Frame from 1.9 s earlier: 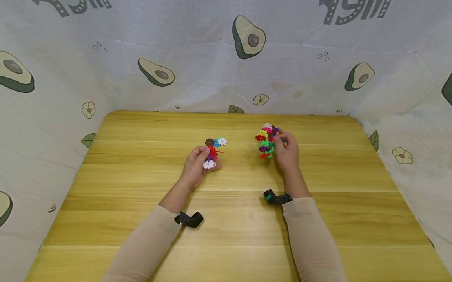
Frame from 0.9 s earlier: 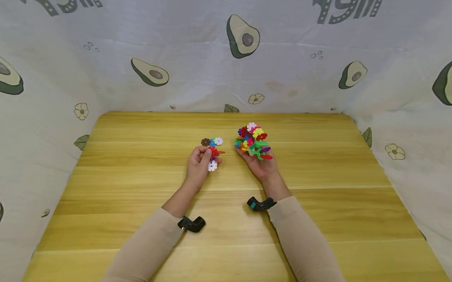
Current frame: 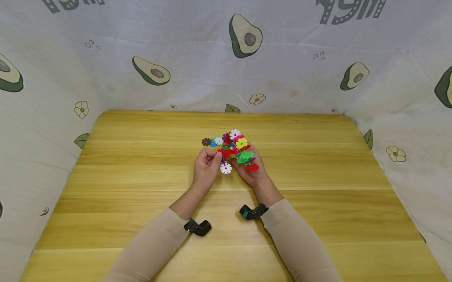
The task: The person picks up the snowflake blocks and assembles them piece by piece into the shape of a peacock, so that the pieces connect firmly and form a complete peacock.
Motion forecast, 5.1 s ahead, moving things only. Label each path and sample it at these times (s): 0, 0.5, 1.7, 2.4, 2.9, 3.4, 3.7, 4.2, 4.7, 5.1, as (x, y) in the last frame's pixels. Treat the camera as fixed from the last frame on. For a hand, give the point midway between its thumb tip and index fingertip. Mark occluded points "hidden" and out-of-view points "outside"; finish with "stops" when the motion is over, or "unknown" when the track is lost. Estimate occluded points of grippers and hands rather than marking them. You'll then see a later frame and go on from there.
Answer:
large multicolored snowflake block assembly: (239, 149) (240, 149) (256, 146) (265, 147) stops
small red, purple and white block cluster: (225, 160) (230, 160) (254, 153) (267, 148) stops
pink snowflake block: hidden hidden hidden (210, 159) (208, 156) (206, 147) (207, 149) (210, 152) (205, 147) (204, 147)
white snowflake block: (218, 141) (218, 141) (218, 141) (218, 141) (218, 141) (223, 146) (216, 149) (216, 151) (189, 143) (189, 143)
left hand: (228, 156) (231, 159) (234, 155) (223, 155) (218, 156) (211, 144) (212, 147) (216, 149) (210, 146) (210, 144)
right hand: (248, 141) (248, 144) (276, 140) (298, 131) (230, 144) (229, 145) (225, 148) (225, 151) (225, 150) (219, 155)

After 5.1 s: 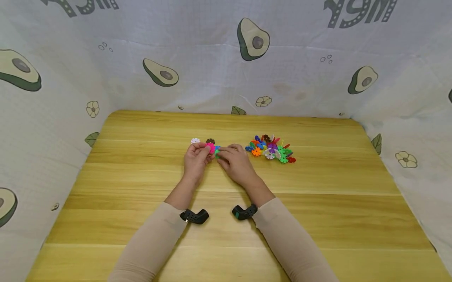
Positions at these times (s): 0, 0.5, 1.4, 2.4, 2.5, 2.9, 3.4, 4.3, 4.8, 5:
pink snowflake block: (210, 148) (213, 149) (216, 150) (212, 147) (213, 148) (214, 149) (214, 149) (217, 151) (220, 153) (223, 155)
green snowflake block: (217, 152) (220, 149) (221, 152) (210, 142) (210, 142) (211, 142) (212, 142) (215, 143) (220, 145) (224, 147)
blue snowflake block: (218, 147) (218, 147) (218, 147) (225, 155) (228, 154) (247, 145) (240, 147) (226, 151) (228, 154) (229, 156)
left hand: (216, 145) (217, 148) (222, 151) (217, 147) (218, 147) (219, 148) (220, 148) (222, 151) (226, 152) (230, 153)
right hand: (225, 157) (229, 150) (231, 152) (229, 153) (232, 150) (238, 148) (239, 149) (234, 151) (235, 154) (235, 155)

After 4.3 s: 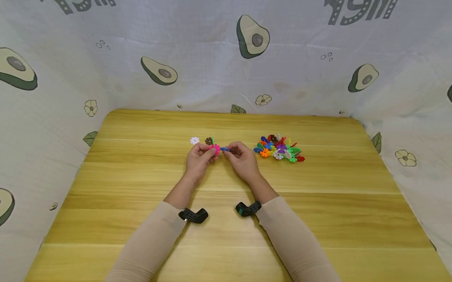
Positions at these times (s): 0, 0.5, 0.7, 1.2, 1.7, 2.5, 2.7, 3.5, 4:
pink snowflake block: (215, 150) (219, 152) (221, 154) (212, 147) (201, 141) (203, 143) (206, 143) (214, 143) (214, 145)
white snowflake block: (194, 140) (194, 140) (194, 140) (194, 140) (210, 145) hidden hidden hidden hidden
green snowflake block: (213, 142) (219, 144) (223, 146) (210, 140) (194, 138) (198, 138) (201, 138) (206, 142) (205, 148)
blue snowflake block: (225, 149) (226, 152) (228, 154) (219, 144) (205, 136) (209, 138) (212, 139) (216, 136) (211, 137)
brown snowflake block: (209, 141) (209, 141) (209, 141) (209, 141) (221, 141) (229, 151) (231, 147) (217, 149) (221, 150)
left hand: (221, 149) (225, 151) (229, 152) (219, 146) (205, 142) (209, 143) (212, 144) (219, 147) (221, 150)
right hand: (233, 150) (233, 152) (234, 154) (229, 150) (220, 154) (233, 146) (240, 147) (227, 153) (227, 152)

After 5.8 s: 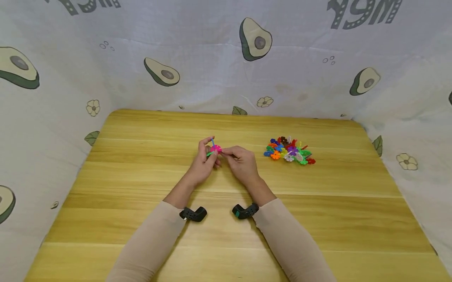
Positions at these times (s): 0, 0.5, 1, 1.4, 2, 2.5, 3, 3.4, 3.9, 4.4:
white snowflake block: hidden hidden (242, 162) (232, 152) (223, 149) stops
green snowflake block: (209, 154) (205, 151) (204, 152) (205, 153) (205, 154) (204, 155) (206, 156) (216, 161) (218, 160) hidden
blue snowflake block: (213, 143) (207, 141) (206, 141) (207, 143) (204, 145) (204, 146) (208, 150) (211, 160) stops
brown snowflake block: (224, 153) (220, 148) (220, 148) (221, 147) (217, 146) stops
right hand: (229, 153) (238, 154) (248, 164) (242, 152) (233, 153) (231, 155) (232, 152) (232, 150) (279, 127) (296, 133)

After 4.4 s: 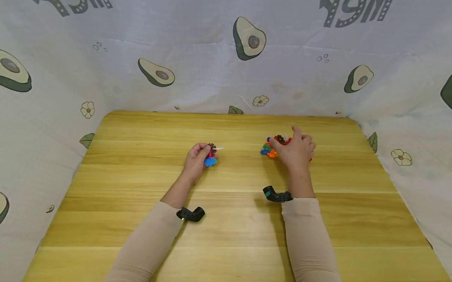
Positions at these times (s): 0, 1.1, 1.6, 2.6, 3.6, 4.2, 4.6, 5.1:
large multicolored snowflake block assembly: (284, 148) (255, 154) (241, 158) (234, 155) (230, 152) stops
right hand: (292, 132) (264, 141) (248, 151) (244, 156) (238, 153) stops

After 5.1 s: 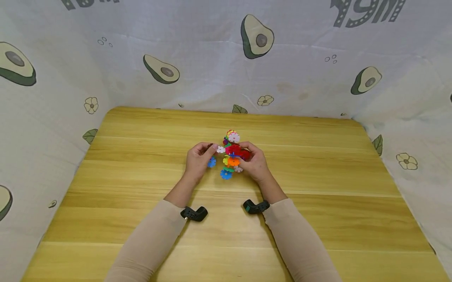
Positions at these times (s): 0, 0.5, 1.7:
white snowflake block: (220, 150) (221, 150) (231, 138)
blue snowflake block: (212, 162) (211, 162) (223, 140)
right hand: (244, 154) (242, 155) (258, 139)

